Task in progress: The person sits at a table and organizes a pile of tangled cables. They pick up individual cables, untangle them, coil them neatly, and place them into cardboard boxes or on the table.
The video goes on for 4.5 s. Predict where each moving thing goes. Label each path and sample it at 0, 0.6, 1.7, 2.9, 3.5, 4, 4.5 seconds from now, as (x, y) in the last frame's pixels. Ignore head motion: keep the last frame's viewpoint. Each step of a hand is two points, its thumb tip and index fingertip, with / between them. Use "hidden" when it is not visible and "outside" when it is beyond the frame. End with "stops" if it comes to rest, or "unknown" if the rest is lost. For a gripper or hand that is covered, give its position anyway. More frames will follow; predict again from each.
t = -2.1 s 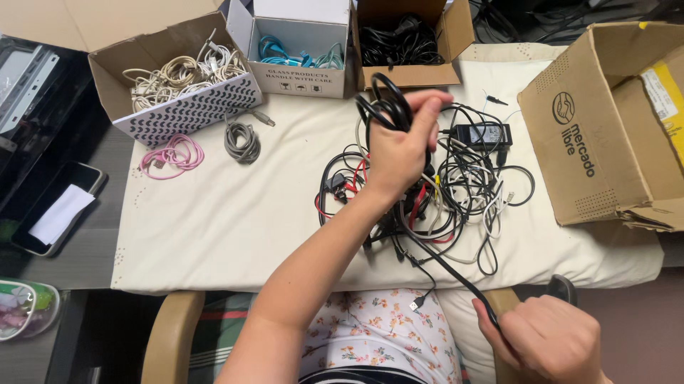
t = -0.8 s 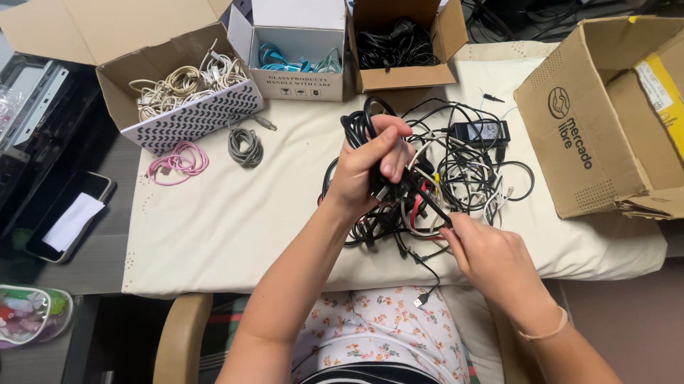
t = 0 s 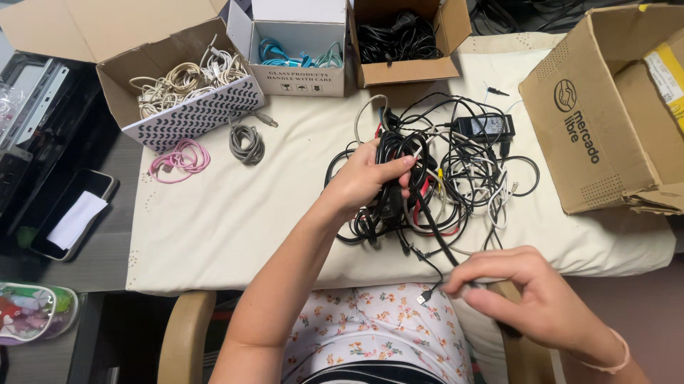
thick black power cord: (402, 171) (424, 176) (446, 175) (392, 195) (422, 186) (420, 187) (427, 199)
left hand: (415, 159)/(402, 166) (419, 159)/(407, 175) (419, 143)/(416, 164) (380, 152)/(376, 173) (429, 171)/(420, 196) (402, 157)/(404, 183) (411, 162)/(417, 185)
right hand: (464, 292)/(449, 296) (487, 245)/(488, 243) (469, 233)/(558, 217) (631, 201)/(568, 173) (424, 195)/(422, 202) (441, 189)/(499, 163) (451, 200)/(430, 179)

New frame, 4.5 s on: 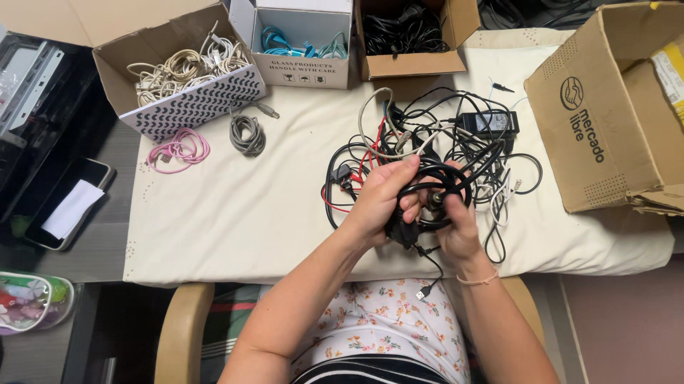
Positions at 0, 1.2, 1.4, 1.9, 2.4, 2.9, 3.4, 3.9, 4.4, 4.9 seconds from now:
thick black power cord: (434, 195) (423, 148) (445, 140) (509, 19) outside (385, 6) (390, 12) stops
flat black cable: hidden hidden hidden hidden hidden hidden hidden hidden (459, 155) (513, 62)
left hand: (418, 157)/(423, 181) (397, 135)/(401, 132) (419, 137)/(420, 118) (440, 119)/(439, 101) (414, 90)/(396, 52) (407, 99)/(390, 65) (407, 96)/(394, 63) (379, 139)/(374, 113) (396, 167)/(385, 132) (399, 129)/(393, 136)
right hand: (457, 197)/(435, 175) (490, 186)/(424, 163) (468, 174)/(443, 169) (526, 50)/(512, 48) outside (398, 29)/(411, 44) (427, 32)/(423, 32) (485, 117)/(481, 104) (470, 147)/(461, 144) (563, 78)/(528, 81)

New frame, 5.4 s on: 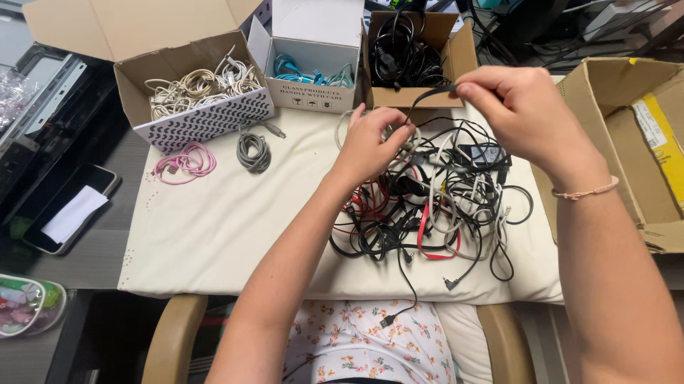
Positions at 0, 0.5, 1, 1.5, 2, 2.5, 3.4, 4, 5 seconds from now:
flat black cable: (444, 91) (514, 39) (509, 53) (458, 81) (399, 74) (354, 87) (403, 155) (425, 150) (415, 109)
light grey cable: (436, 181) (436, 181) (436, 181) (436, 181) (436, 181) (436, 181) (481, 166) (444, 109) (444, 109)
left hand: (411, 126)/(408, 133) (415, 132)/(382, 80) (427, 232)/(413, 199) (396, 144)/(405, 170) (343, 131)/(377, 61) (321, 56)/(292, 23) (408, 182)/(381, 171) (423, 156)/(414, 175) (420, 78)/(420, 90)
right hand: (462, 89)/(455, 99) (559, 32)/(540, 49) (533, 69)/(524, 82) (485, 99)/(521, 107) (459, 109)/(444, 122) (430, 143)/(422, 145) (492, 136)/(491, 146) (443, 146)/(447, 129) (439, 167)/(425, 167)

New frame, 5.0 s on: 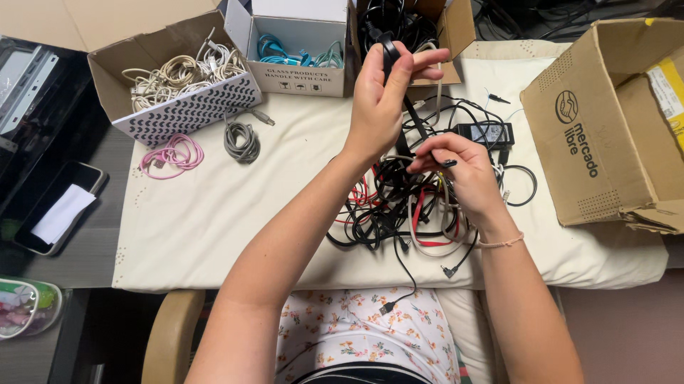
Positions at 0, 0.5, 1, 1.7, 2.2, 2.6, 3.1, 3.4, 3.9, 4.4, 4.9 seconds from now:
flat black cable: (404, 91) (460, 128) (452, 128) (455, 135) (439, 146) (436, 141) (496, 151) (482, 137) (447, 131) (465, 89) (437, 25)
left hand: (406, 55)/(408, 69) (447, 139)/(438, 157) (440, 130)/(432, 164) (444, 126)/(439, 161) (433, 122)/(431, 150) (424, 116)/(423, 146) (397, 129)/(380, 158) (423, 157)/(430, 137) (434, 133)/(440, 112) (436, 120)/(424, 72) (411, 107)/(412, 96)
right hand: (433, 152)/(419, 153) (482, 127)/(472, 125) (482, 115)/(464, 107) (448, 140)/(444, 128) (425, 166)/(436, 148) (438, 153)/(443, 151) (512, 159)/(518, 157) (488, 155)/(497, 151) (453, 149)/(472, 138) (465, 97)/(469, 83) (441, 22)/(448, 17)

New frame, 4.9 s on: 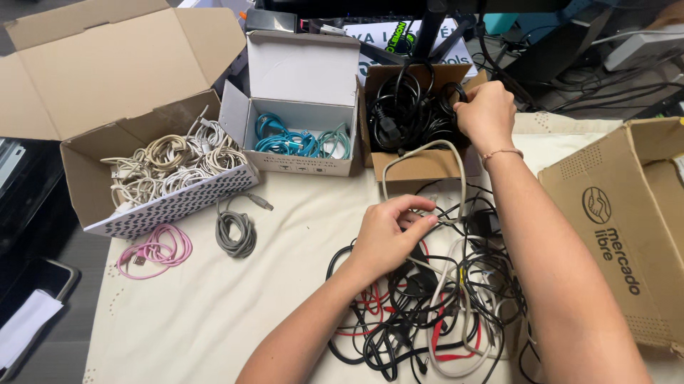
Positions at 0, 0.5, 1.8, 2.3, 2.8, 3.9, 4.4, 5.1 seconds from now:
flat black cable: (451, 105) (447, 108) (440, 115) stops
light grey cable: (463, 192) (463, 192) (463, 192) (513, 145) (491, 208) (489, 246) (407, 278) (426, 201)
left hand: (433, 222)/(433, 207) (428, 215)/(430, 210) (376, 229)/(383, 226) (423, 236)/(399, 184) (257, 209)/(319, 202) (420, 263)/(417, 264) (342, 287)/(379, 297) (416, 266)/(404, 265)
right hand: (457, 107)/(464, 101) (473, 103)/(468, 107) (496, 149)/(481, 152) (528, 221)/(500, 212) (636, 315)/(605, 276) (462, 317)/(454, 280) (461, 310)/(466, 329) (480, 304)/(464, 322)

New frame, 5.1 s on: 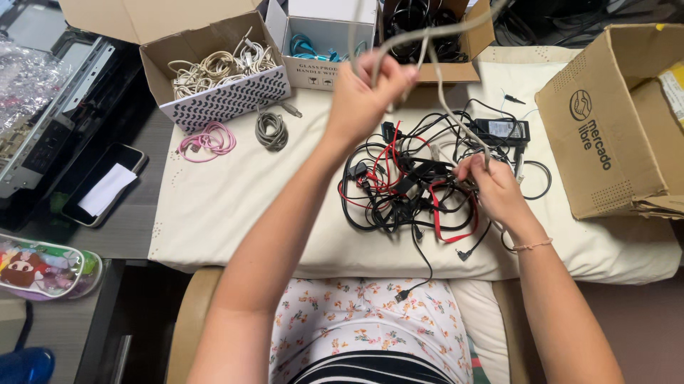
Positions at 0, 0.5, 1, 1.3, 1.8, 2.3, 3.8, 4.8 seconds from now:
light grey cable: (427, 53) (519, 119) (421, 109) (408, 140) (435, 145) (391, 78) (448, 126) (461, 146)
left hand: (416, 69)/(407, 74) (484, 187)/(482, 171) (441, 130)/(449, 141) (454, 139)/(440, 176) (435, 166)/(431, 192) (400, 71)/(404, 62) (428, 125)/(431, 156) (455, 149)/(425, 170)
right hand: (470, 157)/(457, 180) (602, 90)/(581, 133) (554, 136)/(567, 128) (484, 131)/(487, 94) (430, 125)/(426, 119) (399, 89)/(402, 95) (486, 126)/(467, 135) (440, 169)/(497, 173)

